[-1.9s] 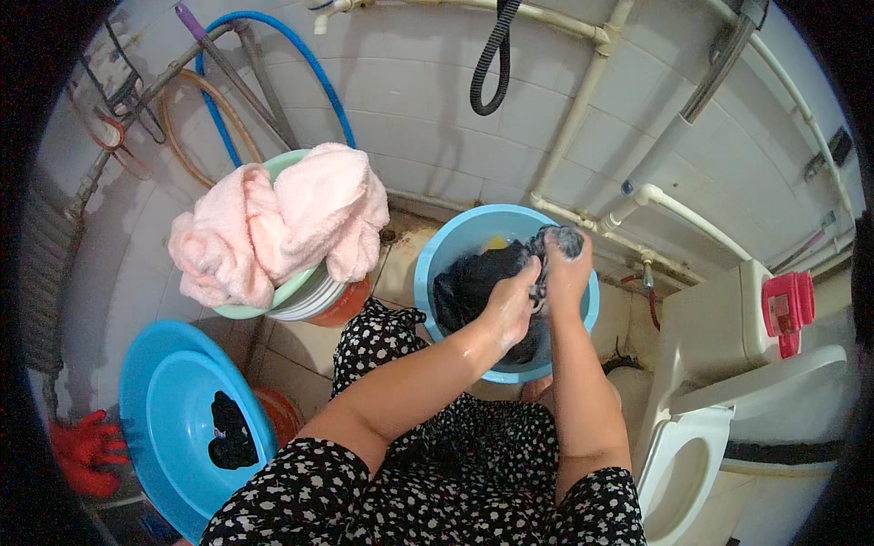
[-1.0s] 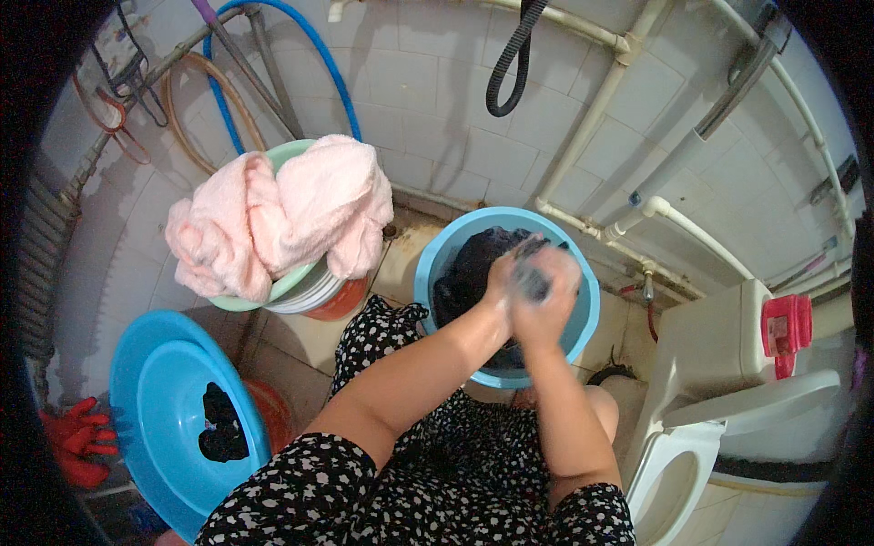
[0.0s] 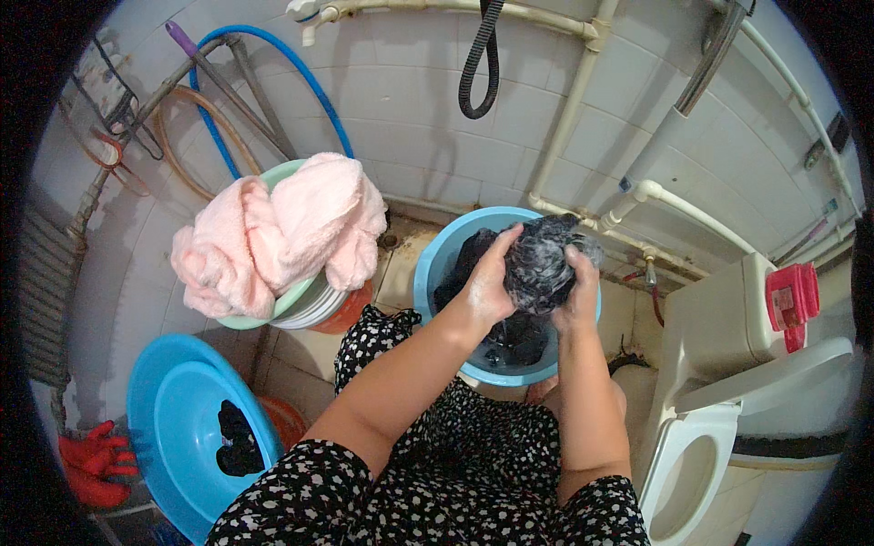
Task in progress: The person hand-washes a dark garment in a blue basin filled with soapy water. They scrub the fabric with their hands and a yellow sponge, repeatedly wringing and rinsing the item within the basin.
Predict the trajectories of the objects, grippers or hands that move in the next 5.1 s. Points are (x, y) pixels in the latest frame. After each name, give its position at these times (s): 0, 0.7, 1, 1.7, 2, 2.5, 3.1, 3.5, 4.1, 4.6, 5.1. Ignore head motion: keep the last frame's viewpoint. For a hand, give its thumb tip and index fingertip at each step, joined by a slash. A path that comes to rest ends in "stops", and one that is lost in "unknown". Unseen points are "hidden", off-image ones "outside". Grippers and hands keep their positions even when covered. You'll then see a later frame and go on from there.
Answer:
dark garment: (534, 277) (509, 284) (528, 289) (508, 298) (533, 288) (476, 285) (523, 289) (488, 272) (524, 277) (479, 274) (493, 290)
left hand: (519, 230)/(540, 229) (514, 242)/(532, 247) (526, 240)/(542, 243) (524, 245)/(535, 252) (525, 233)/(544, 239) (521, 245)/(535, 242) (534, 250)/(544, 255) (512, 249)/(532, 252) (518, 223)/(531, 227) (512, 247)/(529, 247) (538, 258)/(548, 261)
right hand: (565, 251)/(567, 235) (514, 265)/(530, 266) (558, 251)/(552, 247) (520, 260)/(532, 260) (569, 267)/(562, 250) (531, 252)/(541, 249) (562, 253)/(542, 250) (509, 272)/(525, 269) (559, 247)/(542, 243) (508, 269)/(524, 264) (555, 238)/(558, 235)

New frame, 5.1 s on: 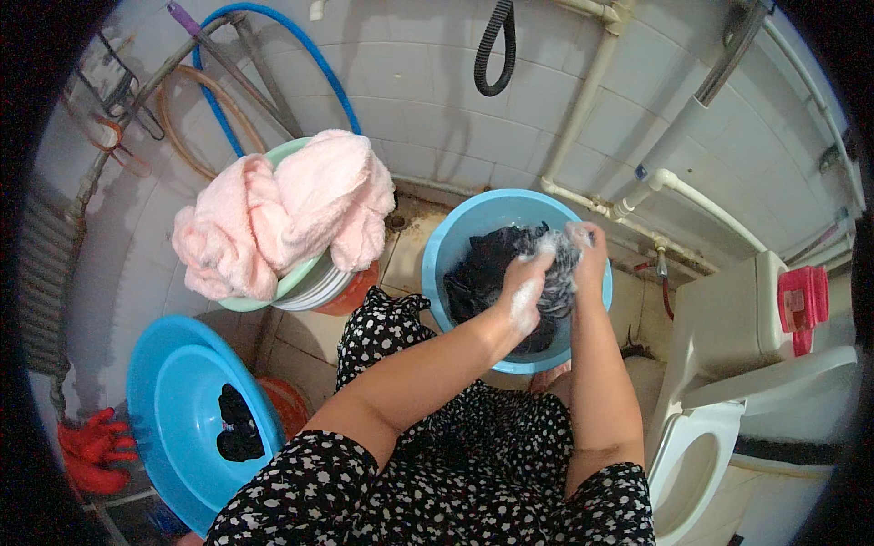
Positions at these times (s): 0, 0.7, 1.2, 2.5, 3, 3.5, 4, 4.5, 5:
dark garment: (503, 276) (494, 268) (539, 264) (528, 272) (487, 256) (539, 268) (490, 260) (532, 271) (489, 269)
left hand: (551, 244)/(560, 247) (542, 236)/(552, 233) (525, 220)/(525, 207) (526, 209)/(548, 219) (514, 233)/(527, 238) (533, 215)/(554, 229) (520, 234)/(544, 240) (540, 226)/(551, 226) (521, 239)/(544, 242)
right hand: (568, 224)/(570, 222) (564, 230)/(567, 237) (570, 241)/(556, 230) (554, 240)/(564, 231) (495, 271)/(508, 263) (570, 238)/(579, 223) (512, 253)/(529, 253) (578, 238)/(570, 229) (538, 245)/(550, 250)

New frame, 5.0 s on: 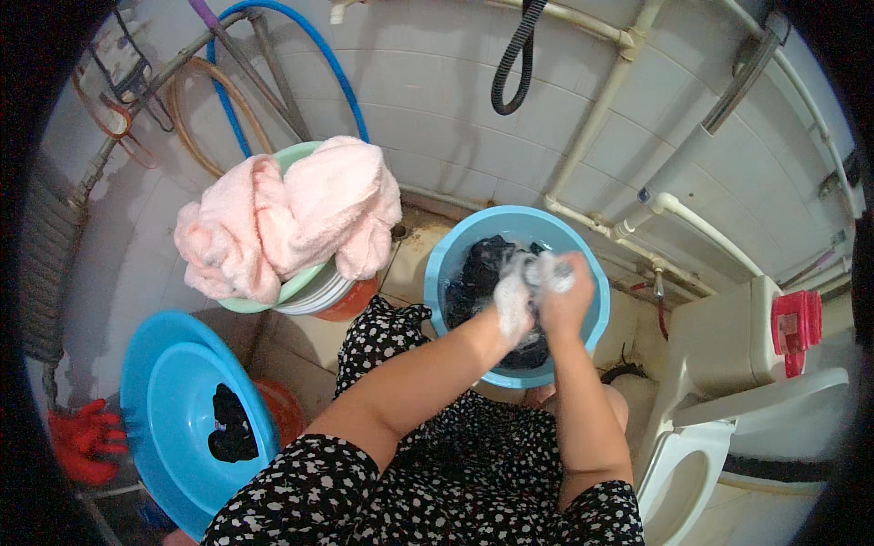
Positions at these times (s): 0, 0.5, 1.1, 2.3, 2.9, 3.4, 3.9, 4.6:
dark garment: (494, 283) (529, 290) (562, 278) (565, 299) (563, 295) (560, 295) (528, 309) (544, 324)
yellow soap bar (sponge): hidden hidden (544, 266) (544, 266) (518, 255) (506, 250) (583, 237) (611, 295)
left hand: (527, 254)/(549, 258) (559, 263)/(565, 235) (533, 261)/(545, 235) (536, 338)/(539, 336) (496, 263)/(505, 249) (504, 272)/(503, 247) (584, 259)/(585, 204) (606, 300)/(614, 239)
right hand: (544, 262)/(555, 267) (524, 292)/(550, 244) (631, 240)/(631, 228) (616, 268)/(609, 257) (619, 271)/(605, 261) (611, 268)/(600, 257) (584, 260)/(561, 245) (637, 270)/(602, 234)

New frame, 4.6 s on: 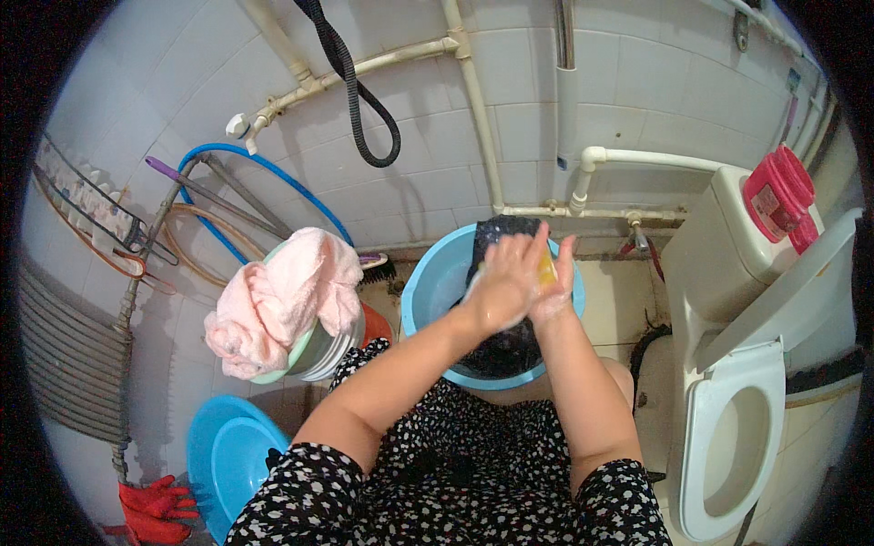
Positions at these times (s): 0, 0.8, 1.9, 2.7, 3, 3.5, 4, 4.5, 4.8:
dark garment: (500, 321) (493, 281) (502, 292) (489, 302) (507, 277) (479, 339) (500, 301) (518, 303) (506, 319)
yellow soap bar (sponge): (545, 270) (449, 251) (456, 289) (489, 355) (486, 330) (465, 275) (476, 258) (452, 285) (452, 285)
left hand: (553, 276)/(535, 218) (446, 194)/(449, 195) (452, 250)/(471, 260) (502, 370)/(515, 340) (505, 352)/(523, 287) (525, 297)/(507, 231) (501, 257)/(462, 230) (516, 318)/(514, 234) (509, 309)/(507, 244)
right hand: (575, 235)/(520, 219) (547, 217)/(510, 215) (551, 220)/(509, 224) (501, 304)/(515, 314) (551, 244)/(529, 241) (519, 259)/(492, 251) (549, 255)/(519, 252) (539, 272)/(526, 267) (514, 302)/(501, 280)

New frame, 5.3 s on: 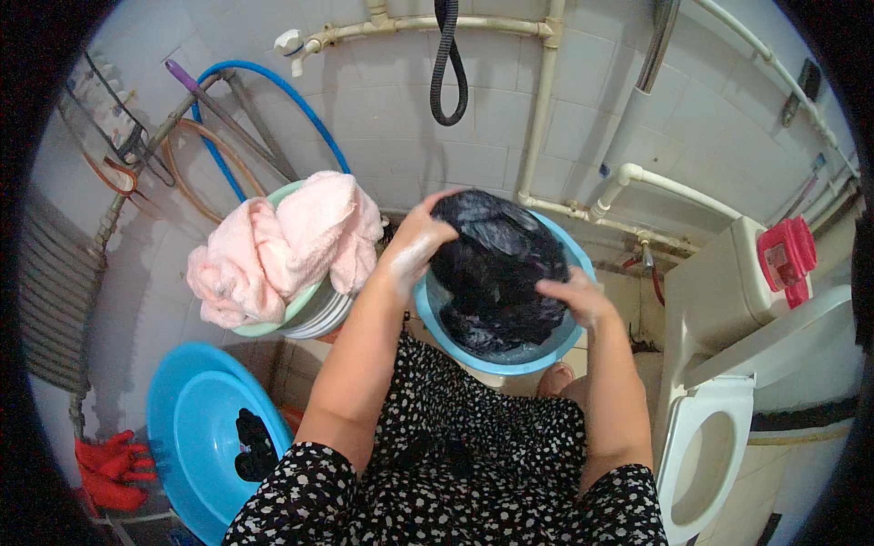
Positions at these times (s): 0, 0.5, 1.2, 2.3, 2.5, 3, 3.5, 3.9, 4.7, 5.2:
dark garment: (498, 266) (520, 268) (521, 295) (510, 292) (504, 284) (520, 276) (483, 266) (518, 276) (494, 275) (503, 283)
left hand: (462, 231)/(468, 191) (488, 228)/(505, 224) (517, 248)/(526, 244) (509, 240)/(519, 231) (486, 222)/(499, 209) (463, 232)/(493, 219) (445, 191)/(467, 196) (497, 228)/(492, 233) (472, 230)/(497, 221) (495, 231)/(510, 229)
right hand: (540, 281)/(541, 266) (567, 232)/(578, 215) (542, 221)/(550, 234) (517, 237)/(521, 209) (507, 258)/(506, 232) (465, 280)/(455, 254) (496, 297)/(500, 270) (571, 251)/(576, 220) (479, 279)/(485, 246) (493, 257)/(504, 222)

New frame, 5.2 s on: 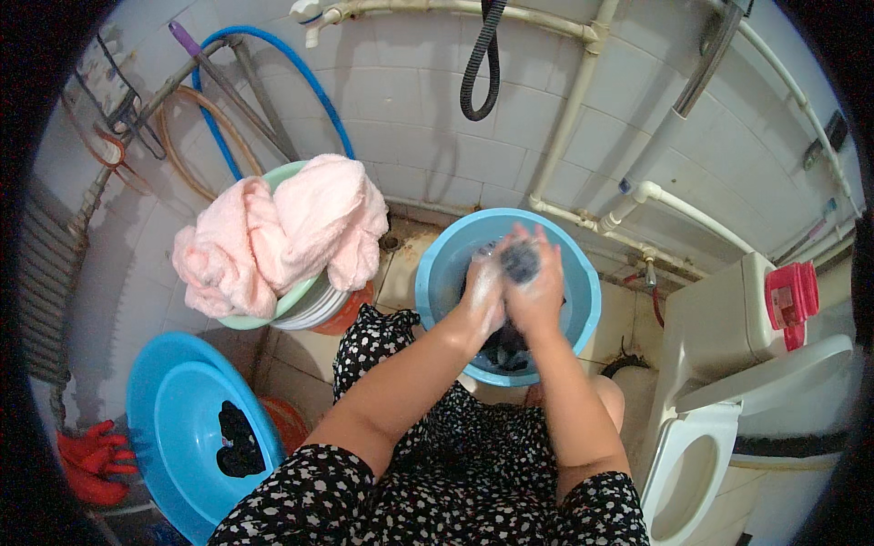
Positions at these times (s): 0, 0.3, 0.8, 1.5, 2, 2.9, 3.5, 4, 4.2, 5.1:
dark garment: (511, 293) (504, 289) (528, 293) (559, 303) (519, 281) (515, 305) (509, 294) (525, 290) (526, 301) (510, 275)
left hand: (507, 237)/(522, 237) (496, 238)/(514, 239) (528, 230)/(525, 235) (562, 306)/(561, 265) (520, 236)/(530, 228) (517, 242)/(521, 238) (498, 217)/(512, 221) (488, 238)/(518, 240) (525, 250)/(536, 251) (436, 192)/(460, 198)
right hand: (504, 265)/(519, 230) (479, 287)/(498, 243) (555, 243)/(570, 240) (594, 254)/(611, 242) (545, 270)/(557, 248) (525, 251)/(532, 232) (533, 260)/(543, 243) (492, 284)/(486, 258) (540, 243)/(548, 223) (573, 270)/(575, 252)

